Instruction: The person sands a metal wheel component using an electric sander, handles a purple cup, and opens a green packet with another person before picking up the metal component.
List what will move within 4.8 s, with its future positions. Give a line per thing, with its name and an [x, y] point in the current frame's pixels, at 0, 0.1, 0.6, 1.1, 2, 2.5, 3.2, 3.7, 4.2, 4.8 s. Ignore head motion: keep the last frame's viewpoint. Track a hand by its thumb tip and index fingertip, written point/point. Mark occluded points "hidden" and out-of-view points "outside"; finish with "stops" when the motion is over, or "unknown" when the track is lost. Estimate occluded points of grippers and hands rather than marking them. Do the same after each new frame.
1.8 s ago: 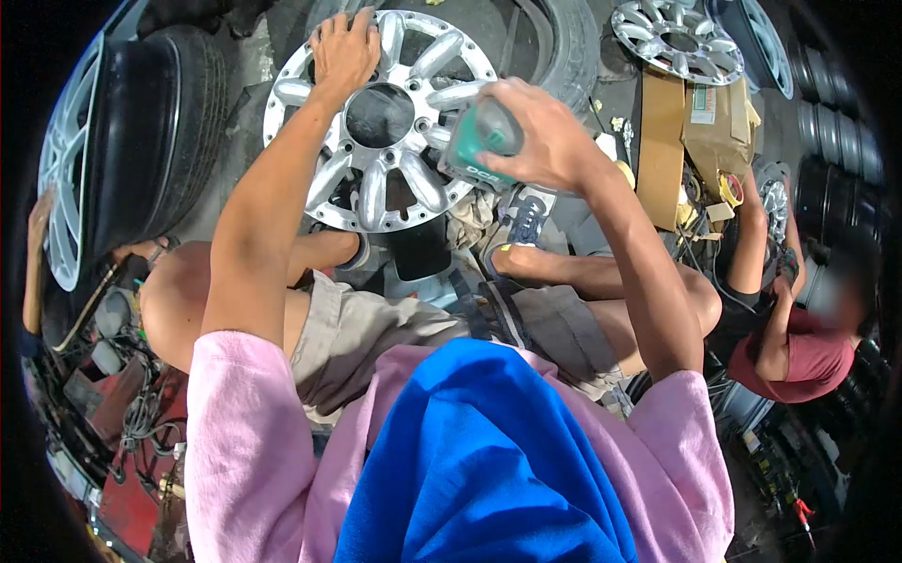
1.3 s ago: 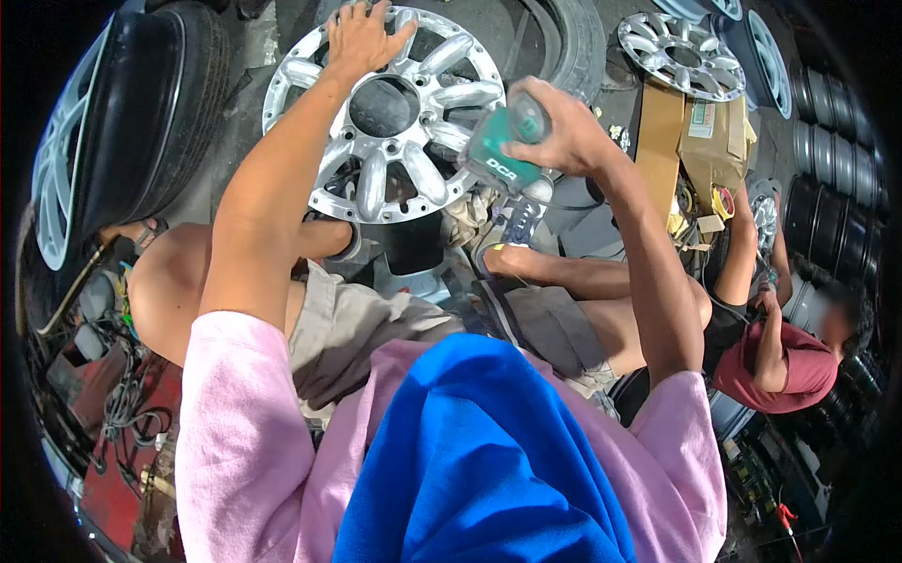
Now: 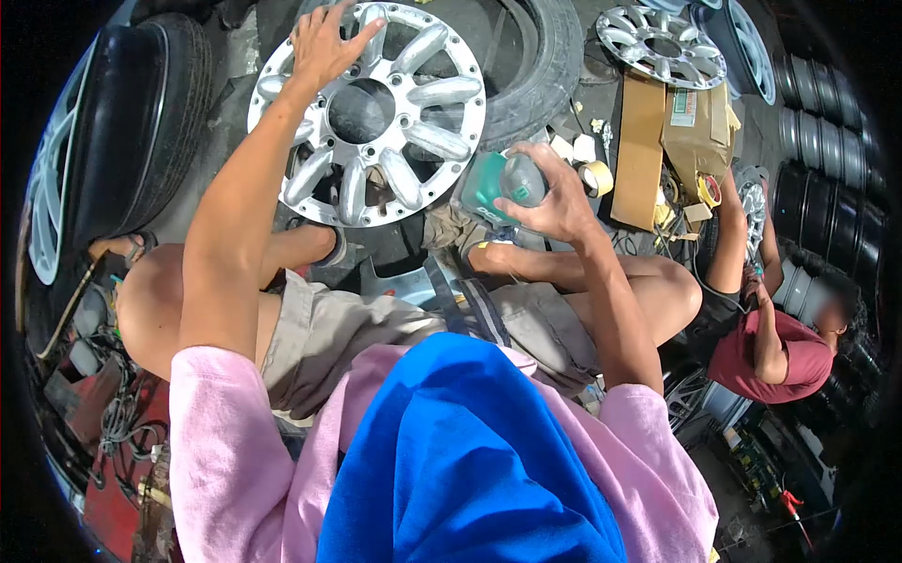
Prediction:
green electric palm sander: [502, 186] [512, 185] [485, 186] [483, 174] [448, 152] [441, 148] [473, 162] [494, 199] [492, 196] [490, 188]
right hand: [506, 202]/[517, 153] [514, 205]/[526, 156] [493, 209]/[496, 156] [492, 188]/[486, 131] [448, 159]/[450, 91] [438, 155]/[438, 88] [472, 179]/[484, 119] [494, 212]/[527, 170] [492, 211]/[524, 169] [491, 202]/[519, 156]

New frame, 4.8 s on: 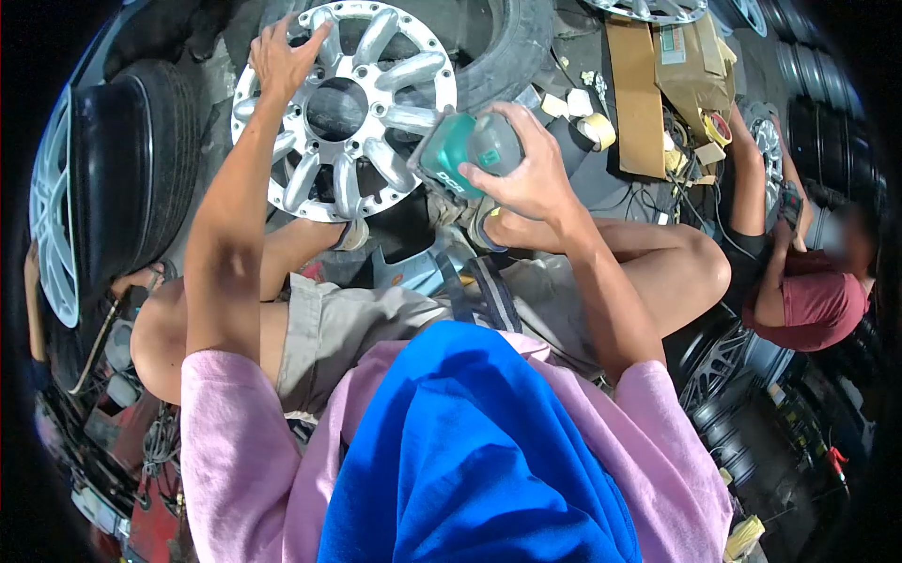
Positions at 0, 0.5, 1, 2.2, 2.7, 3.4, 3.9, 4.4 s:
silver spoked wheel face: [338, 110] [340, 111] [341, 110] [343, 108] [343, 107] [362, 100] stops
green electric palm sander: [467, 152] [457, 123] [409, 118] [380, 109] [431, 105] [382, 104] [384, 95] [389, 93]
left hand: [331, 31]/[295, 12] [336, 32]/[301, 15] [336, 30]/[296, 20] [335, 29]/[299, 19] [339, 29]/[301, 22] stops
right hand: [470, 165]/[490, 113] [467, 150]/[466, 90] [429, 146]/[402, 89] [394, 130]/[377, 71] [440, 124]/[434, 63] [417, 125]/[359, 96] [418, 132]/[365, 87] [421, 130]/[372, 85]

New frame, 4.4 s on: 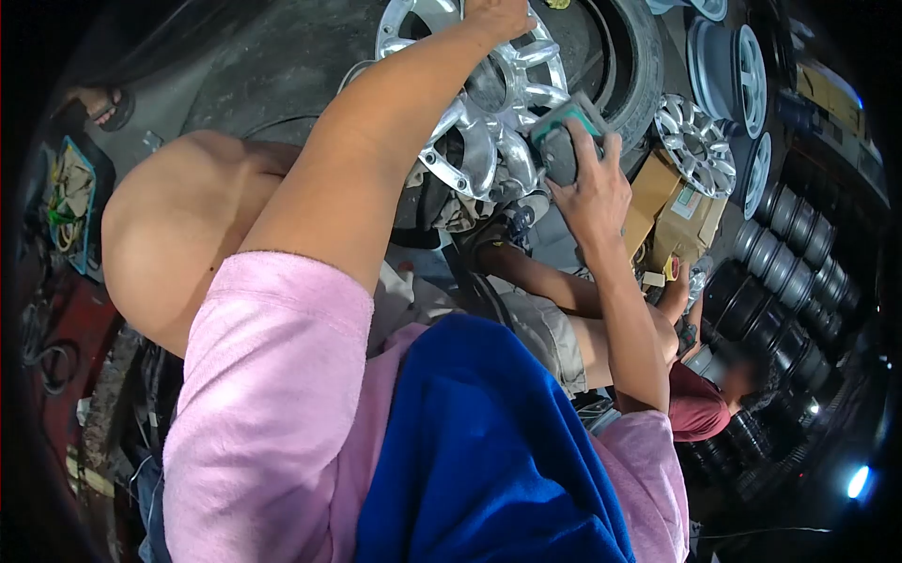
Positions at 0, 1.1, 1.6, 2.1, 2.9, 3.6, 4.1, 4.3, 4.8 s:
silver spoked wheel face: [479, 84] [480, 85] [480, 85] [476, 82] [474, 82] [461, 90] stops
green electric palm sander: [568, 138] [569, 139] [567, 134] [569, 133] [620, 209] [636, 142] [610, 126] [628, 129] [612, 127]
left hand: [529, 18]/outside [530, 22]/outside [529, 17]/outside [532, 20]/outside [519, 8]/outside [473, 1]/outside stops
right hand: [557, 179]/[572, 125] [553, 174]/[577, 123] [552, 166]/[575, 113] [568, 164]/[596, 115] [613, 213]/[656, 204] [632, 144]/[678, 133] [594, 135]/[646, 109] [619, 127]/[670, 111] [610, 124]/[664, 107]

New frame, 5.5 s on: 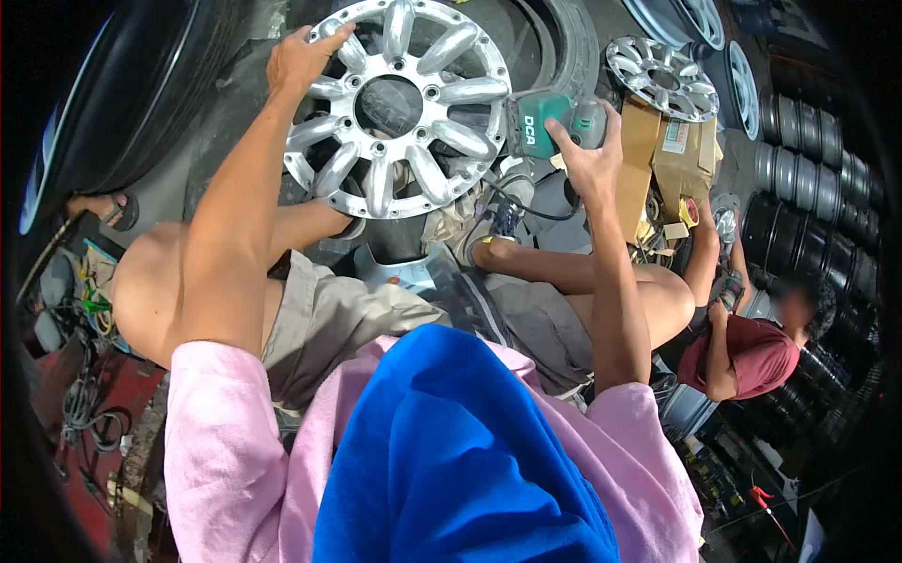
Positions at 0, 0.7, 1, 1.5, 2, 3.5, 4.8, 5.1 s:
green electric palm sander: [557, 124] [554, 118] [550, 123] [485, 62] [475, 65] [532, 81] [548, 89] [550, 133]
right hand: [549, 122]/[593, 101] [547, 112]/[600, 100] [541, 120]/[596, 102] [470, 78]/[509, 32] [453, 64]/[491, 9] [538, 106]/[544, 54] [542, 92]/[592, 68] [545, 133]/[598, 119]

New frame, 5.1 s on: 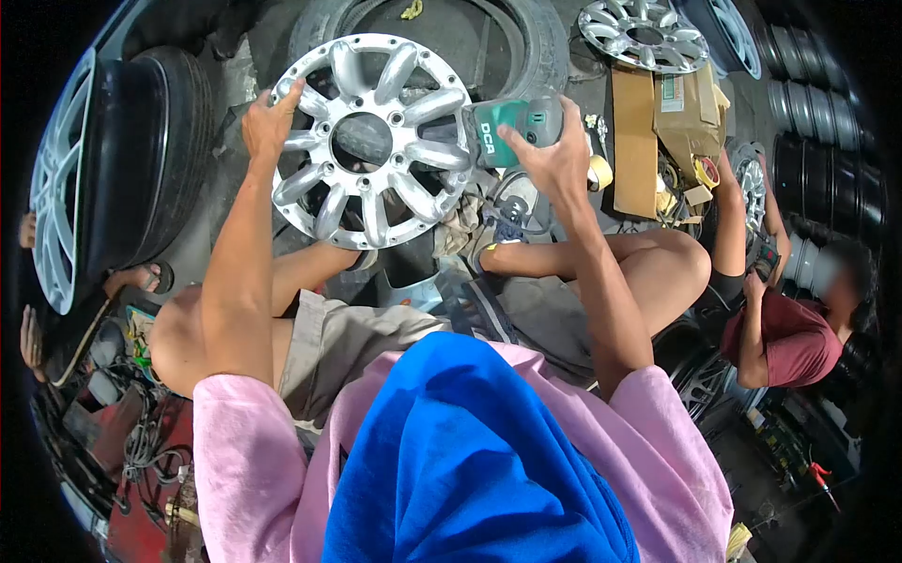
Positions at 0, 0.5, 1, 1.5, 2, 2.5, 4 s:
green electric palm sander: [512, 129] [480, 59] [401, 24] [414, 15] [414, 27] [376, 39] [494, 82]
right hand: [504, 132]/[561, 99] [471, 55]/[524, 18] [400, 21]/outside [406, 13]/outside [409, 25]/outside [376, 45]/outside [489, 86]/[515, 35]

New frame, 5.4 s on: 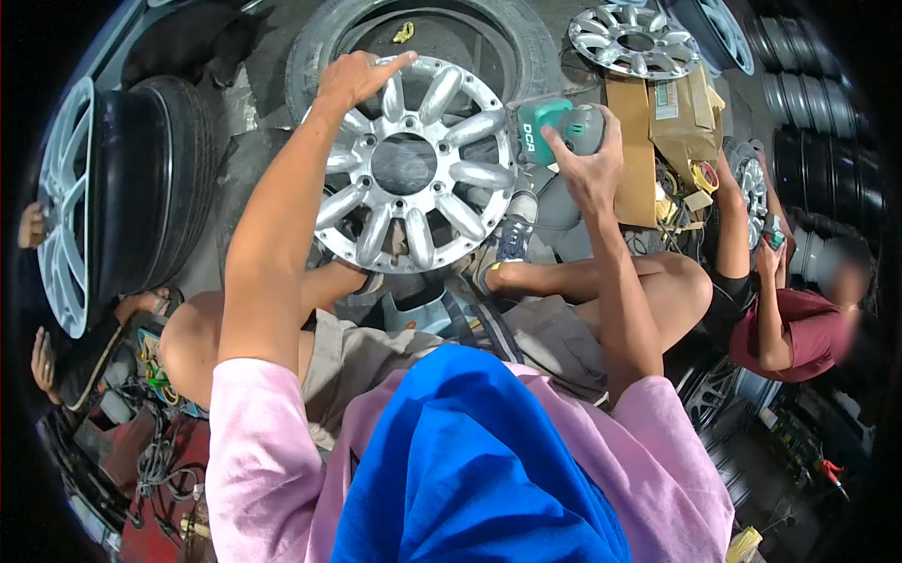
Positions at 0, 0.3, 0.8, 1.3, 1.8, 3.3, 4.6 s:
green electric palm sander: [557, 131] [525, 116] [489, 106] [458, 115] [466, 80] [427, 127] [587, 160]
left hand: [416, 62]/[374, 71] [418, 65]/[377, 71] [404, 75]/[366, 88] [399, 76]/[362, 95] [395, 71]/[360, 87] [393, 75]/[359, 91] [378, 67]/[347, 63]
right hand: [549, 132]/[595, 109] [522, 122]/[564, 87] [488, 119]/[518, 70] [461, 137]/[469, 83] [460, 103]/[480, 43] [433, 151]/[426, 94] [584, 170]/[620, 130]

